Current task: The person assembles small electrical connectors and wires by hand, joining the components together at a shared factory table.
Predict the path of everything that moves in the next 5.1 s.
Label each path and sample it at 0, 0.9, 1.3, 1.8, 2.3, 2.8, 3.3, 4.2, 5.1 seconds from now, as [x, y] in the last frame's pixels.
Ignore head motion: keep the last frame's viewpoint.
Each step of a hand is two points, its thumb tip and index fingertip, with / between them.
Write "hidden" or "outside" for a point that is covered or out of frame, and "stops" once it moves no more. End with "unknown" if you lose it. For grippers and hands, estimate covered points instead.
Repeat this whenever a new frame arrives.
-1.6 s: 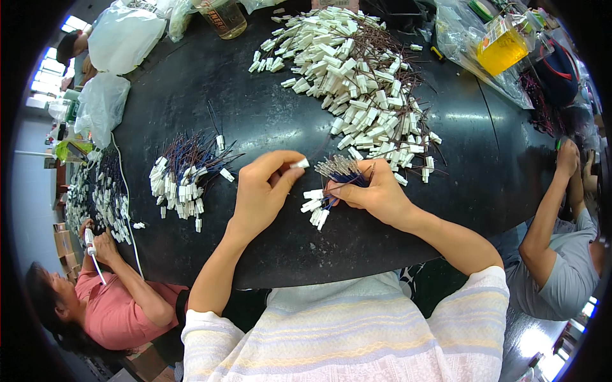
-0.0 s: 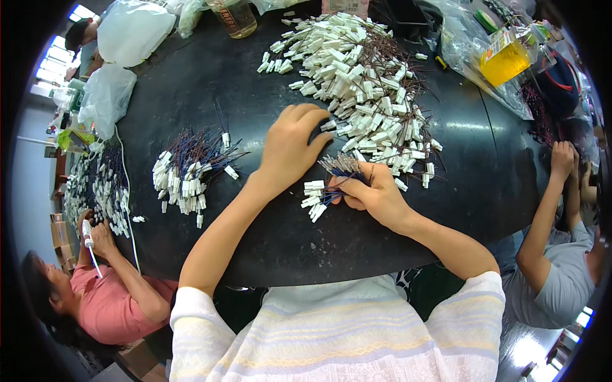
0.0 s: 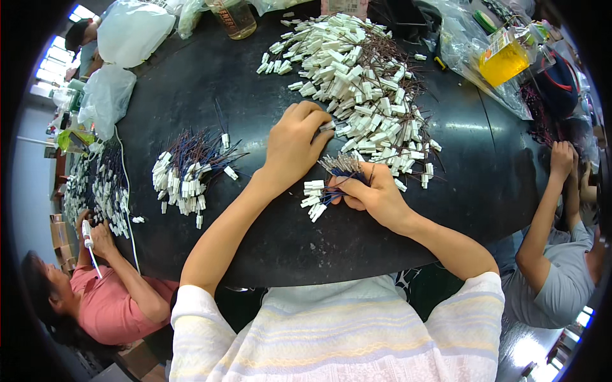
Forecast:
white connector with brown wire: [327, 126] [307, 175] [309, 182] [309, 181] [307, 181] [312, 184] [317, 191] [314, 188] hidden
left hand: [327, 132]/[326, 119] [303, 182]/[305, 169] [302, 189]/[305, 177] [302, 187]/[306, 175] [301, 187]/[304, 174] [304, 189]/[311, 178] [304, 196]/[315, 187] [306, 185]/[310, 181] [306, 167]/[308, 157]
right hand: [338, 181]/[335, 189] [333, 192]/[329, 195] [334, 187]/[333, 181] [335, 195]/[334, 190] [334, 193]/[337, 192] [334, 193]/[336, 189] [334, 193]/[335, 190] [336, 188]/[335, 188] [337, 179]/[340, 175]

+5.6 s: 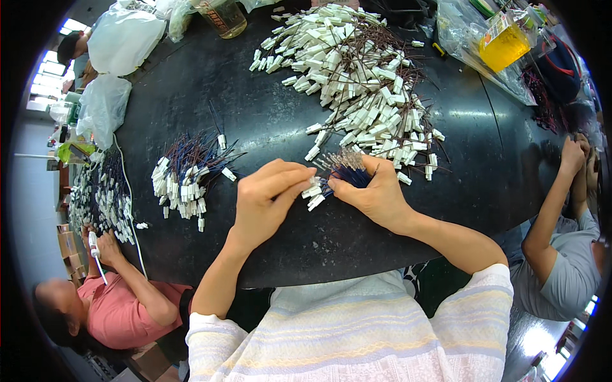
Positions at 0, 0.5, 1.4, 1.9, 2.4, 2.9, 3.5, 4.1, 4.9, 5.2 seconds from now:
white connector with brown wire: [312, 153] [312, 153] [303, 165] [306, 177] [317, 186] hidden hidden hidden hidden hidden
white connector with brown wire: [321, 138] [321, 138] [321, 138] [321, 138] [321, 138] [321, 138] [321, 138] [301, 161] [312, 173] [317, 179]
left hand: [306, 182]/[310, 168] [305, 169]/[306, 157] [298, 173]/[298, 162] [299, 181]/[304, 168] [310, 190]/[315, 180] [317, 183]/[323, 176] [296, 150]/[304, 137] [298, 166]/[300, 155] [306, 182]/[310, 174] [307, 186]/[314, 177]
right hand: [332, 183]/[335, 177] [332, 184]/[334, 186] [335, 176]/[334, 176] [335, 187]/[335, 185] [333, 190]/[333, 190] [328, 188]/[329, 187] [334, 179]/[334, 181] stops

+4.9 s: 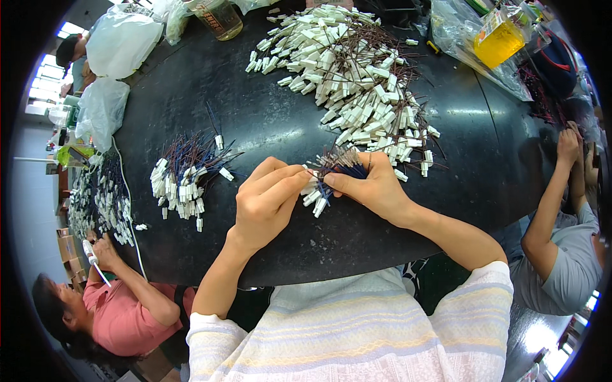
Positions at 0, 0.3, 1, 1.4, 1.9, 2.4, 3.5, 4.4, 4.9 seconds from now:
bundle of blue wires with metal terminals: [348, 167] [348, 170] [352, 168] [360, 168] [353, 177] [374, 147] [357, 165] [431, 112] [398, 139]
bunch of white connectors with blue and brown wires: hidden hidden hidden hidden [315, 195] [287, 178] [300, 196] hidden hidden
left hand: [303, 181]/[307, 173] [304, 185]/[311, 175] [307, 186]/[312, 179] [296, 185]/[302, 177] [327, 203]/[326, 146] [293, 180]/[306, 153] [299, 197]/[336, 160] [240, 162]/[238, 144] [367, 191]/[361, 185]
right hand: [331, 180]/[333, 185] [332, 184]/[332, 183] [330, 186]/[332, 182] [336, 183]/[335, 180] [330, 191]/[333, 188] [350, 152]/[342, 157] [329, 187]/[321, 176] [410, 111]/[407, 111] [373, 148]/[377, 144]

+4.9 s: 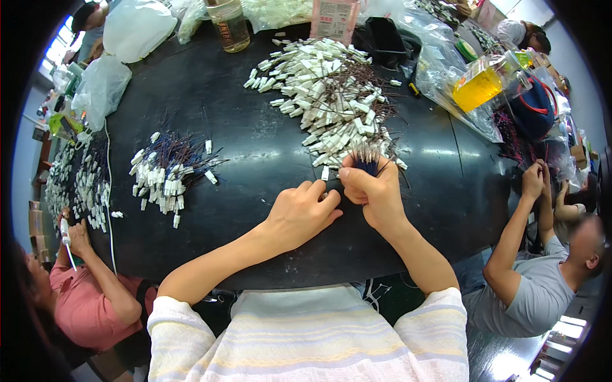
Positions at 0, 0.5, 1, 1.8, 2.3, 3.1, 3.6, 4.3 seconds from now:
bundle of blue wires with metal terminals: [366, 164] [338, 184] [334, 189] [341, 188] [335, 185] [325, 195] [335, 189] [326, 182]
white connector with brown wire: hidden [286, 190] [289, 201] [304, 209] [302, 210] [301, 226] [304, 217] [294, 199]
white connector with brown wire: hidden hidden hidden hidden [290, 185] [290, 189] [297, 196] [287, 187]
left hand: [334, 211]/[328, 204] [282, 196]/[286, 185] [288, 205]/[294, 197] [311, 187]/[323, 175] [288, 188]/[290, 182] [284, 191]/[285, 182] [292, 199]/[294, 191] [287, 166]/[285, 163]
right hand: [343, 170]/[347, 168] [314, 195]/[319, 190] [312, 203]/[317, 201] [319, 198]/[316, 203] [315, 189]/[309, 196] [302, 201]/[309, 212] [309, 197]/[310, 198] [313, 190]/[313, 189]

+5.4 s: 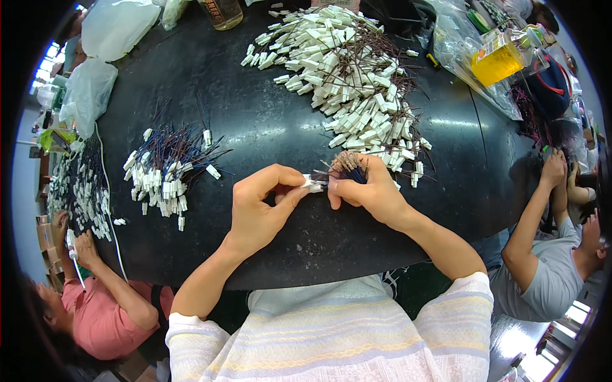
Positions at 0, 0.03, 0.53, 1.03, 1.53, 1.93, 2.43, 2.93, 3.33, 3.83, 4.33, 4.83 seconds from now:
white connector with brown wire: hidden hidden hidden hidden [337, 141] [303, 139] [300, 174] [310, 182] [315, 185] hidden hidden hidden
white connector with brown wire: hidden hidden hidden hidden hidden hidden hidden [265, 110] [265, 110] [284, 152] [301, 182] [304, 182]
left hand: [301, 190]/[299, 181] [303, 190]/[300, 182] [298, 188]/[300, 181] [305, 190]/[309, 185] [312, 154]/[319, 140] [299, 148]/[297, 139] [295, 178]/[296, 168] [301, 187]/[305, 178] [297, 185]/[305, 174] [277, 156]/[280, 148] [295, 187]/[300, 174] [296, 187]/[302, 175]
right hand: [332, 185]/[334, 188] [334, 185]/[335, 188] [333, 186]/[333, 184] [331, 187]/[332, 187] [332, 184]/[334, 190] [336, 170]/[336, 171] [330, 185]/[330, 185] [333, 182]/[332, 182] [329, 189]/[332, 189] [332, 178]/[332, 175] [328, 186]/[327, 185] [329, 194]/[330, 192]

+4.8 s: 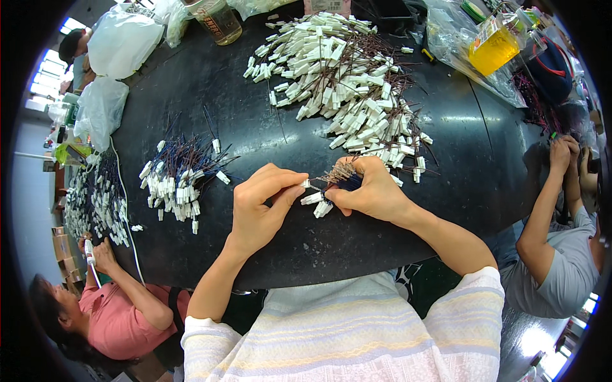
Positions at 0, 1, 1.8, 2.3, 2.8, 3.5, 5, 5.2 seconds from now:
white connector with brown wire: hidden hidden hidden [280, 154] [299, 189] [307, 194] [310, 194] [316, 195]
white connector with brown wire: hidden hidden hidden [283, 116] [283, 116] [283, 116] [306, 180] [316, 185]
left hand: [299, 189]/[304, 177] [315, 192]/[319, 176] [227, 140]/[224, 116] [281, 159]/[281, 154] [297, 193]/[301, 181] [304, 201]/[304, 192] [300, 187]/[302, 175] [307, 190]/[311, 179]
right hand: [330, 194]/[332, 192] [328, 188]/[329, 187] [338, 177]/[337, 173] [328, 188]/[327, 188] [327, 190]/[329, 189] [330, 185]/[332, 186] stops

